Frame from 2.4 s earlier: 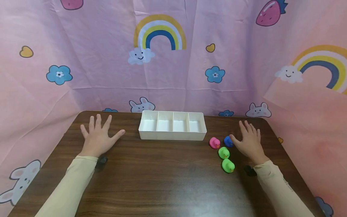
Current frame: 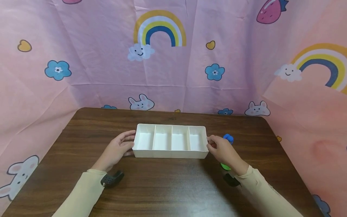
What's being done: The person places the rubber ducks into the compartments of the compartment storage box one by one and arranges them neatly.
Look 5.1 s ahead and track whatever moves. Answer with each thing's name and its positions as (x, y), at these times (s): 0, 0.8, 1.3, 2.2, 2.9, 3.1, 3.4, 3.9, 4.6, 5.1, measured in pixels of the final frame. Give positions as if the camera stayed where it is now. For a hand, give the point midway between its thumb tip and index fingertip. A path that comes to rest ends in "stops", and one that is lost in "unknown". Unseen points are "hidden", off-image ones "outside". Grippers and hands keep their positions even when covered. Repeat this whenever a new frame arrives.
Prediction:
pink rubber duck: (213, 141) (213, 141) (214, 141) (215, 135) (213, 128) (209, 128) (201, 128) (184, 127) (150, 135) (146, 140)
right hand: (201, 144) (209, 138) (208, 140) (210, 135) (207, 130) (204, 131) (197, 131) (180, 129) (145, 135) (140, 139)

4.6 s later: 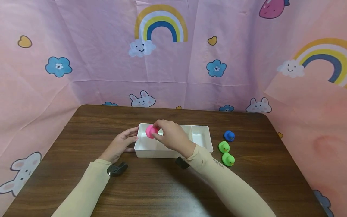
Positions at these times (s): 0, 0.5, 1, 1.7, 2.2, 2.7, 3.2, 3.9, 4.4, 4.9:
pink rubber duck: (152, 131) (148, 136) stops
blue rubber duck: (229, 136) (229, 136) (229, 136) (229, 136) (229, 136) (228, 136) (229, 136) (228, 136) (226, 130) (220, 122)
right hand: (147, 132) (142, 136) (142, 137) (151, 127) (209, 117) (223, 133) (223, 135) (223, 135) (222, 129) (215, 124)

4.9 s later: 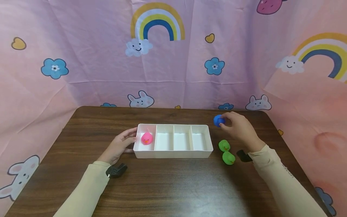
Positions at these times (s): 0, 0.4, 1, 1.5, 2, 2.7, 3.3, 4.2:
blue rubber duck: (219, 121) (208, 122) (181, 127) (166, 135) (164, 138) stops
right hand: (215, 122) (203, 124) (177, 129) (160, 136) (158, 138) (158, 139) (159, 132) (218, 142)

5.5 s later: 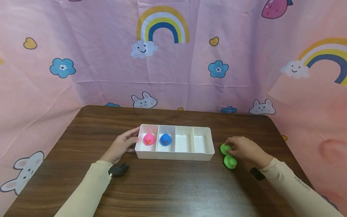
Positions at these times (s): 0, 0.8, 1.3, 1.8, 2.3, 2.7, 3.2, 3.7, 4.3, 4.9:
green rubber duck: (226, 149) (222, 133) (205, 128) (189, 133) (184, 140) stops
right hand: (220, 150) (218, 134) (201, 130) (184, 135) (178, 140) (178, 140) (177, 142) (177, 140) (204, 137) (224, 161)

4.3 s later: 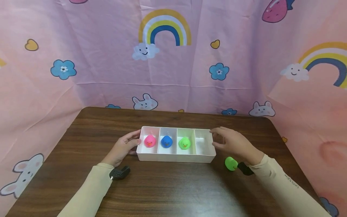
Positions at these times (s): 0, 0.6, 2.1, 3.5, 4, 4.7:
green rubber duck: (231, 163) (231, 164) (228, 155) (205, 141) (202, 142) (202, 143)
right hand: (205, 139) (225, 163) (225, 156) (200, 141) (197, 142) (196, 142)

